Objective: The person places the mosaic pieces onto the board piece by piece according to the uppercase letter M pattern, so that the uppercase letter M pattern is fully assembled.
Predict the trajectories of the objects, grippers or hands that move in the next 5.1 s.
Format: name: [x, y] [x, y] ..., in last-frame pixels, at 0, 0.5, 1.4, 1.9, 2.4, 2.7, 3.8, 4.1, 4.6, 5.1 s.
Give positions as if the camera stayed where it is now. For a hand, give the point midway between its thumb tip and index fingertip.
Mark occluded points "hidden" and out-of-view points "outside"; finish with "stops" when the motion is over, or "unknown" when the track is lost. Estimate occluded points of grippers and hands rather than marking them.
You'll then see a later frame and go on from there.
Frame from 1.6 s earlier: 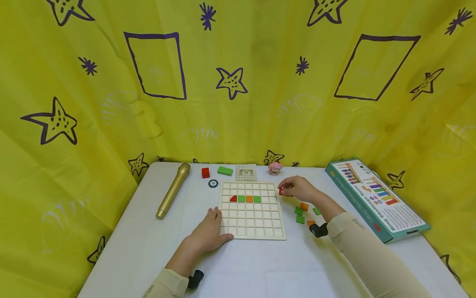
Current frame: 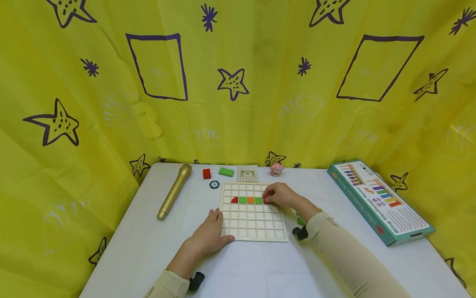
right hand: [268, 200] [268, 200] [274, 199] [286, 200] [294, 205] [298, 209] [303, 214] stops

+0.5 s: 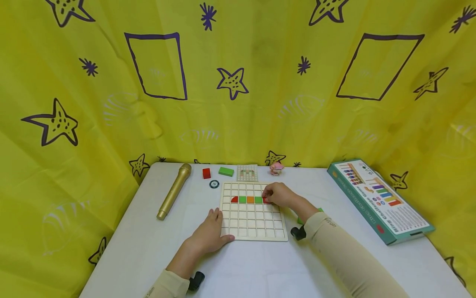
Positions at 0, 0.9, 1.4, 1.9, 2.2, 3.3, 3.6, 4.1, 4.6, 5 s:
green square mosaic piece: [300, 212] [300, 212] [300, 212] [300, 212] [300, 212] [300, 213] [299, 213] [300, 213] [298, 211] [292, 206]
right hand: [268, 200] [274, 198] [286, 200] [294, 204] [298, 209] [303, 214] [303, 214] [302, 214] [301, 211] [295, 205]

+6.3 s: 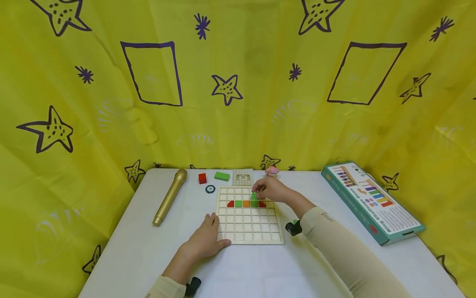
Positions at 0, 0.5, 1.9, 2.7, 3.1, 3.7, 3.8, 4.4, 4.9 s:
green square mosaic piece: [254, 197] [241, 201] [230, 210] stops
right hand: [257, 196] [245, 199] [233, 210] [233, 211] [235, 212] [241, 210] [244, 209] [261, 203] [277, 198]

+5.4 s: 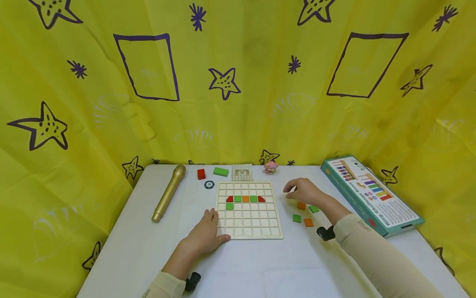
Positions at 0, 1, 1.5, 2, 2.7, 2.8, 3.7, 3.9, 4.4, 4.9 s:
orange square mosaic piece: [301, 205] [301, 205] [301, 205] [301, 205] [288, 196] [285, 195] [260, 194] [256, 196] [245, 200] [236, 206]
right hand: [289, 195] [303, 207] [303, 207] [303, 206] [291, 196] [288, 194] [262, 194] [258, 195] [247, 199] [236, 205]

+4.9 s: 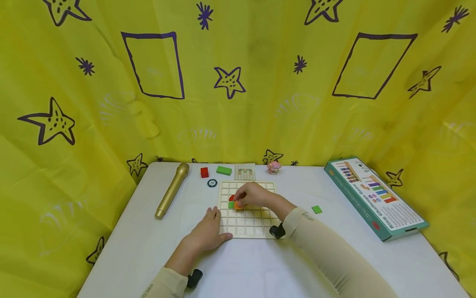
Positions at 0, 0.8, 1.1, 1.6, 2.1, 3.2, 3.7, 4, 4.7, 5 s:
orange square mosaic piece: [239, 205] [232, 213] stops
right hand: [239, 204] [233, 212] [234, 213] [234, 214] [235, 211] [282, 192] [302, 195] [313, 202] [320, 210] [320, 212]

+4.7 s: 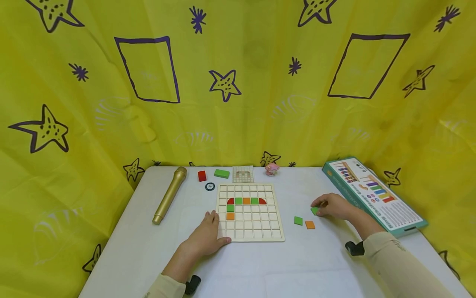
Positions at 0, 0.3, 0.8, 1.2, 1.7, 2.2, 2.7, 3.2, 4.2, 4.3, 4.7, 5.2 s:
green square mosaic piece: [315, 210] [316, 211] [314, 211] [306, 206] [293, 200] [279, 195] [266, 196] [255, 201] [246, 208] stops
right hand: [319, 211] [319, 213] [317, 211] [310, 206] [296, 199] [282, 194] [270, 195] [257, 200] [249, 207] stops

